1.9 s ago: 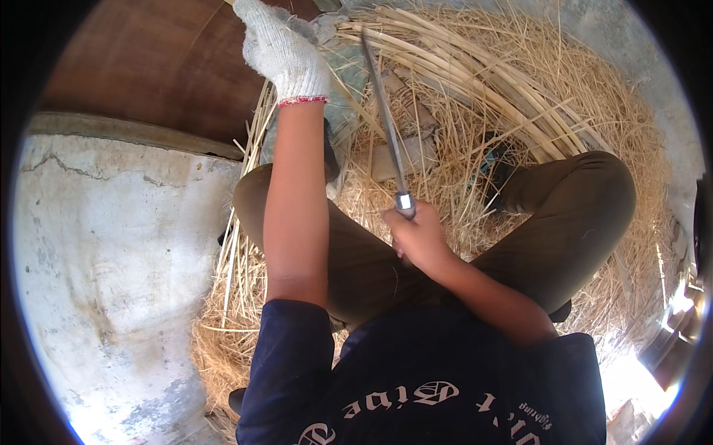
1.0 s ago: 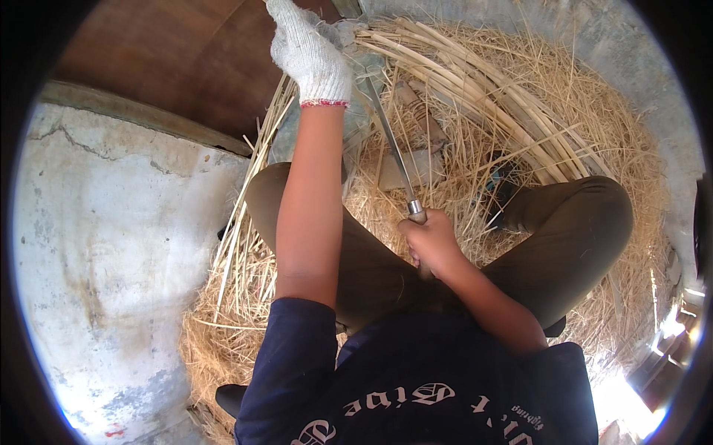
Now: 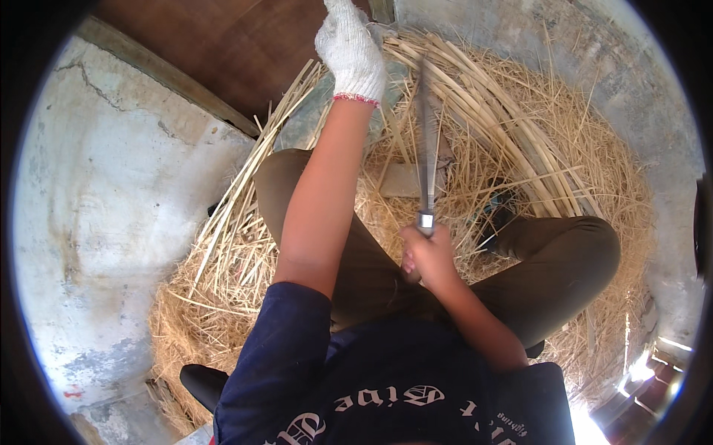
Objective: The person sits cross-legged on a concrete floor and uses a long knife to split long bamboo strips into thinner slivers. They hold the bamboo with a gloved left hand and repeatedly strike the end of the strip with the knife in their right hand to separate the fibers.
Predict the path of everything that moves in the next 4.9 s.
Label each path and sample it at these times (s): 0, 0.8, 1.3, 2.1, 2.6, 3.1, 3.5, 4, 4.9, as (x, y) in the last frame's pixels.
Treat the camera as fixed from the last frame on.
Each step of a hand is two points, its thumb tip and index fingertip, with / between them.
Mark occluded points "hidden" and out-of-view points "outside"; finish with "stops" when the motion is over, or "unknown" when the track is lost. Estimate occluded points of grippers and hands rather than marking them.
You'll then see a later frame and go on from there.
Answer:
long knife with wooden handle: (427, 161) (407, 169) (426, 171) (432, 155) (410, 182) (406, 170) (424, 170) (432, 162) (410, 177)
long thin bamboo strip: (384, 111) (353, 50) (337, 47) (377, 88) (375, 85) (379, 90) (373, 77) (377, 76) (351, 46)
left hand: outside/(356, 21) outside/(349, 22) (303, 2)/(334, 22) outside/(332, 24) outside/(331, 26) outside/(341, 22) outside/(338, 28) outside/(339, 30) outside/(336, 35)

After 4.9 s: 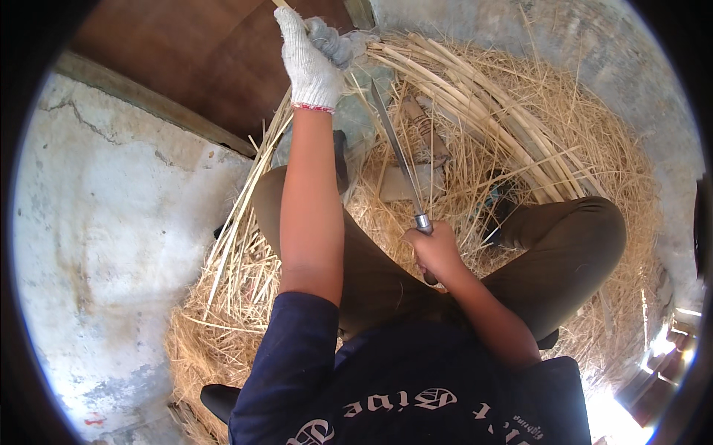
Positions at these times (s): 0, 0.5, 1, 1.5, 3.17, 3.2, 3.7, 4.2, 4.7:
long knife with wooden handle: (407, 178) (412, 182) (413, 177) (406, 185) (399, 194) (399, 194) (405, 187) (401, 183) (400, 177)
long thin bamboo strip: (329, 56) (320, 58) (357, 79) (364, 93) (334, 106) (334, 106) (342, 108) (337, 112) (335, 112)
left hand: (273, 11)/(313, 47) (270, 17)/(308, 51) (283, 5)/(320, 48) (294, 4)/(321, 47) (244, 28)/(282, 51) (243, 29)/(281, 51) (255, 19)/(291, 48) (247, 28)/(282, 54) (241, 32)/(278, 53)
right hand: (408, 234)/(416, 246) (413, 228)/(419, 239) (410, 229)/(420, 241) (409, 229)/(419, 241) (405, 234)/(412, 241) (405, 234)/(412, 241) (411, 223)/(417, 230) stops

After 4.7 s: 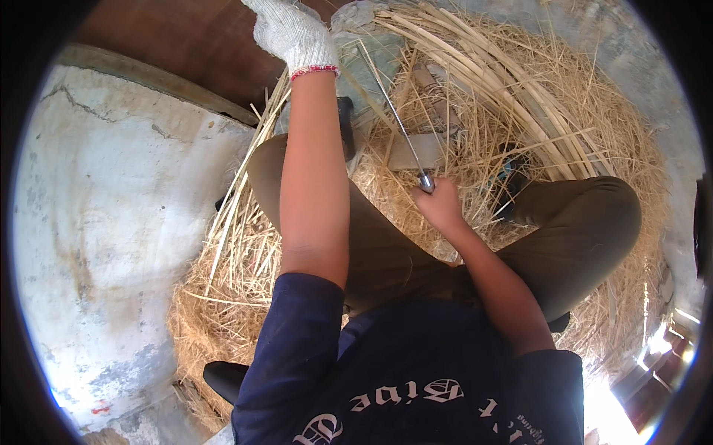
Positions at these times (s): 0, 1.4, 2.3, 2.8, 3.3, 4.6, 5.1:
long knife with wooden handle: (410, 145) (458, 154) (426, 138) (418, 153) (407, 163) stops
long thin bamboo strip: (343, 72) (222, 86) (336, 29) (345, 31) (310, 31) stops
left hand: outside/(281, 12) (67, 211)/(81, 184) outside/(336, 31) outside/(335, 28) (269, 11)/(310, 38) (270, 16)/(306, 29) (271, 17)/(309, 21)
right hand: (415, 192)/(422, 198) (447, 178)/(446, 185) (416, 180)/(419, 191) (408, 196)/(411, 213) (403, 202)/(409, 211) (410, 207)/(417, 220) (415, 200)/(422, 209)

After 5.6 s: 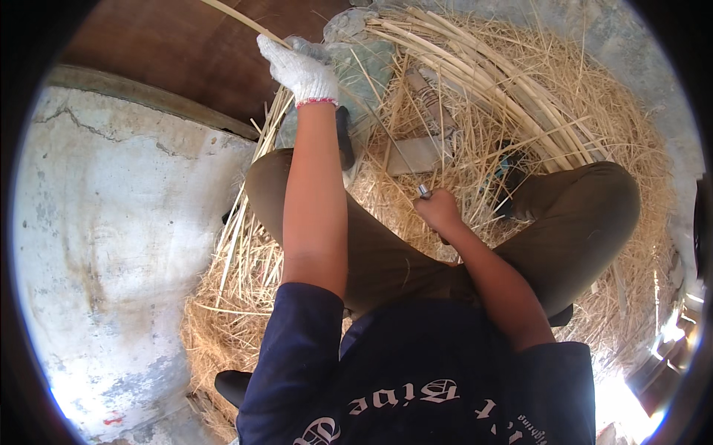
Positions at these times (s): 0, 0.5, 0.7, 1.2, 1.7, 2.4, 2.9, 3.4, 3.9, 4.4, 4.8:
long knife with wooden handle: (411, 172) (398, 170) (399, 170) (405, 172) (401, 169) (408, 169) (415, 178) (418, 178) (407, 177) (396, 140) (366, 130)
long thin bamboo strip: (293, 50) (257, 45) (275, 40) (296, 48) (326, 74) (276, 39) (276, 42) (269, 41) (265, 45) (199, 132) (210, 154)
left hand: (257, 40)/(291, 47) (184, 43)/(252, 46) (212, 23)/(270, 30) (238, 19)/(284, 27) (239, 3)/(277, 26) (224, 23)/(267, 41) (223, 24)/(272, 39) (222, 27)/(268, 39) (218, 31)/(262, 41) (86, 198)/(116, 182) (85, 259)/(109, 273)
right hand: (418, 202)/(426, 208) (406, 211)/(412, 220) (406, 210)/(413, 220) (407, 212)/(413, 224) (408, 211)/(413, 220) (414, 208)/(419, 218) (424, 211)/(429, 216) (428, 208)/(435, 215) (420, 211)/(427, 216) (423, 195)/(429, 197) (426, 187)/(437, 182)

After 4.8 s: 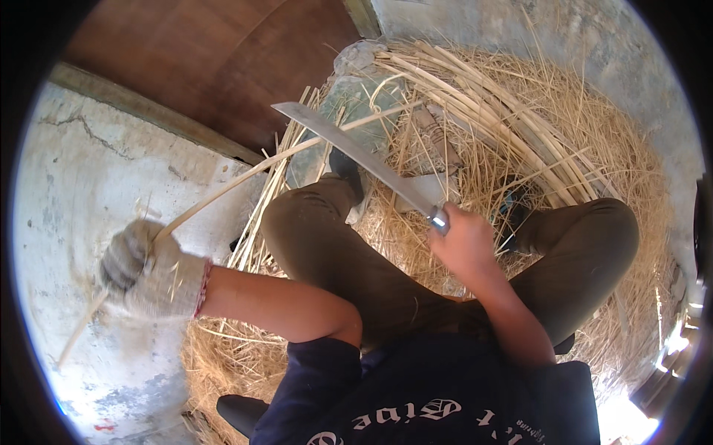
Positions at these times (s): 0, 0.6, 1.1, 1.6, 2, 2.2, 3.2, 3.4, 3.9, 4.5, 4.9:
long knife with wooden handle: (379, 169) (448, 137) (500, 173) (495, 174) (468, 189) (451, 190) (416, 196) (415, 191) (435, 183) (426, 191) (418, 204)
long thin bamboo strip: (228, 187) (240, 177) (239, 147) (248, 129) (305, 73) (307, 74) (295, 65) (294, 65) (317, 65) (308, 72) (304, 73)
left hand: (96, 277)/(122, 296) (98, 311)/(125, 322) (99, 333)/(120, 338) (137, 129)/(213, 141) (254, 59)/(314, 90) (249, 66)/(315, 87) (246, 59)/(303, 84) (244, 60)/(303, 80) (260, 55)/(324, 82) (257, 56)/(312, 82) (255, 59)/(309, 84)
right hand: (435, 225)/(445, 220) (473, 190)/(482, 190) (484, 186)/(487, 191) (464, 189)/(477, 200) (441, 206)/(457, 216) (426, 221)/(438, 227) (414, 244)/(420, 256) (413, 247)/(417, 258) (425, 229)/(433, 241) (418, 240)/(430, 250) (420, 245)/(428, 255)

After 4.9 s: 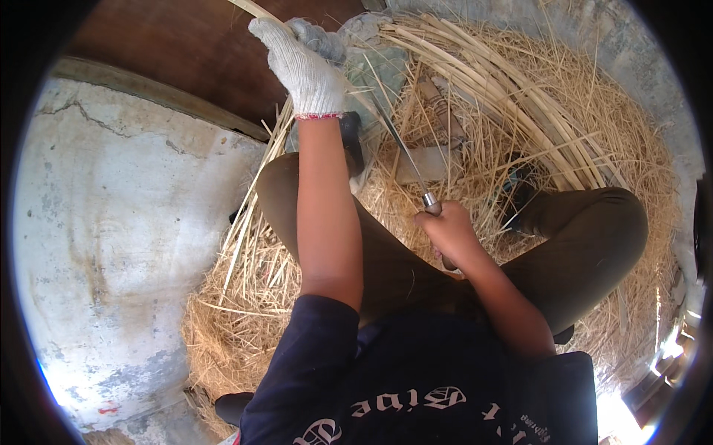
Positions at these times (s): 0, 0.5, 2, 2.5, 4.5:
long knife with wooden handle: (418, 175) (434, 154) (416, 172) (429, 186) (418, 173)
long thin bamboo strip: (295, 39) (286, 41) (272, 47) (277, 46) (294, 32)
left hand: (243, 27)/(301, 50) (238, 35)/(293, 50) (229, 45)/(285, 57) (234, 43)/(286, 60) (251, 27)/(305, 36)
right hand: (418, 217)/(426, 229) (423, 207)/(431, 217) (421, 212)/(425, 221) (432, 215)/(439, 223) (411, 216)/(424, 223)

